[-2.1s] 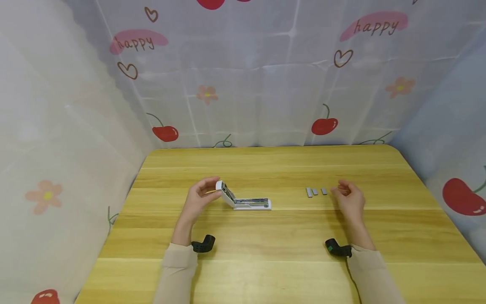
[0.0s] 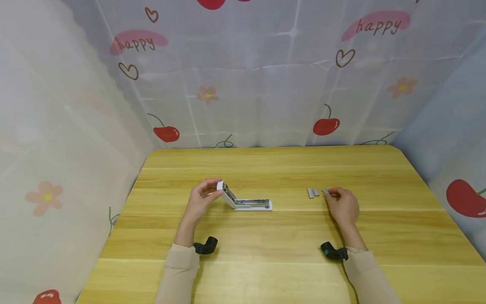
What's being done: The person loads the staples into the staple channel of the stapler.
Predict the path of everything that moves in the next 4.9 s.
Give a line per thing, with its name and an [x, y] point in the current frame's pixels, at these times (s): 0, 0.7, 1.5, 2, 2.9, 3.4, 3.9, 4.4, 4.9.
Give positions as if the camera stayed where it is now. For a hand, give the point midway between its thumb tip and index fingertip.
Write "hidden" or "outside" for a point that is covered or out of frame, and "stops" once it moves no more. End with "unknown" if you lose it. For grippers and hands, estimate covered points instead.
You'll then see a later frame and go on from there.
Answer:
short silver staple strip: [325, 192] [327, 191] [329, 187] [313, 185] [268, 190] [255, 194] [248, 199] stops
right hand: [329, 193] [331, 191] [332, 188] [317, 187] [271, 190] [258, 194] [251, 198] stops

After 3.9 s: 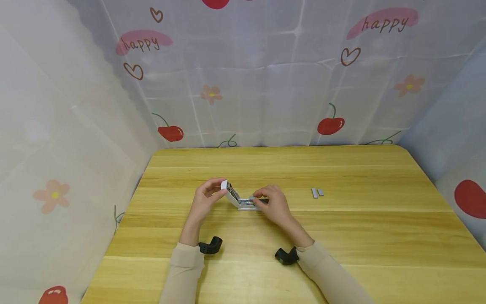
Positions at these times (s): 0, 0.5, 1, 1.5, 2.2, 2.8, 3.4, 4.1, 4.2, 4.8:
right hand: [255, 198] [254, 200] [254, 201] [254, 201] [252, 202] [254, 199] [285, 188] [326, 187] [325, 189] [324, 192]

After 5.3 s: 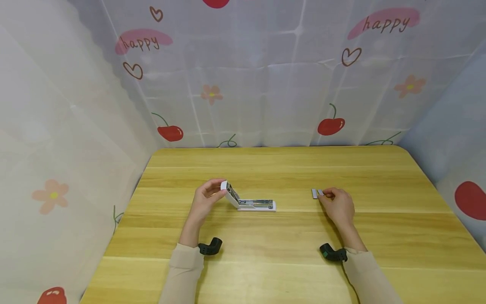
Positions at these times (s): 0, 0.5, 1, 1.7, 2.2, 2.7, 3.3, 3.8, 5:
short silver staple strip: [320, 193] [321, 193] [322, 191] [323, 186] [314, 183] [300, 181] [278, 186] [263, 193] [256, 201]
right hand: [324, 194] [326, 194] [327, 192] [328, 187] [319, 184] [305, 182] [282, 187] [267, 194] [260, 201]

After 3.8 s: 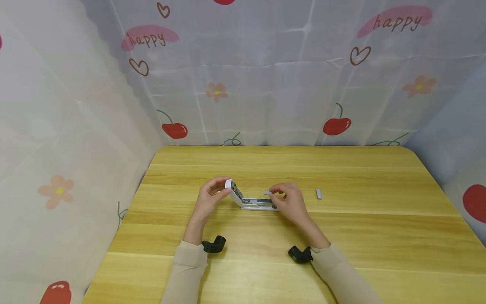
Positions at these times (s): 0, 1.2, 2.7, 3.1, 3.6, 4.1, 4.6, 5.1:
short silver staple strip: [268, 193] [261, 201] stops
right hand: [272, 193] [264, 200] [263, 199] [275, 195] [298, 189] [315, 187] [320, 190] [321, 192]

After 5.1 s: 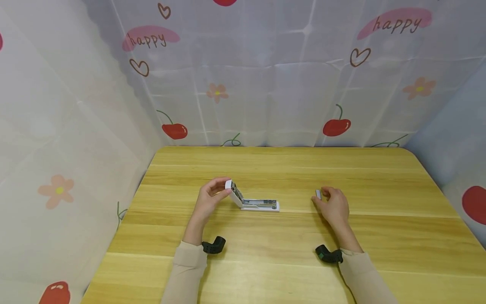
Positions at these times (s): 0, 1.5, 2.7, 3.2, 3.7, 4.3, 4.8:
long silver staple strip: [318, 194] [316, 194] [315, 190] [298, 193] [277, 194] [270, 199] [269, 200]
right hand: [321, 193] [320, 196] [318, 191] [301, 193] [281, 195] [271, 199] [271, 201]

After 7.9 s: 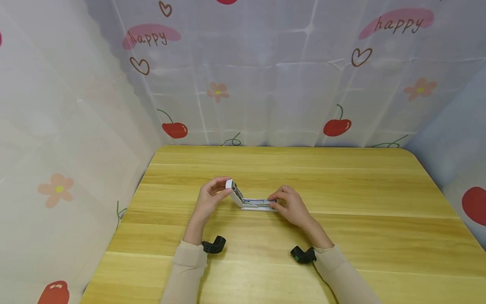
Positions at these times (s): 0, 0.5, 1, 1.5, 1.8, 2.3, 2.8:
white stapler: [249, 202] [249, 202] [250, 202] [251, 201] [254, 201] [259, 201] [268, 200]
left hand: [233, 185] [233, 185] [233, 184] [235, 184] [244, 184] [261, 187] [278, 194]

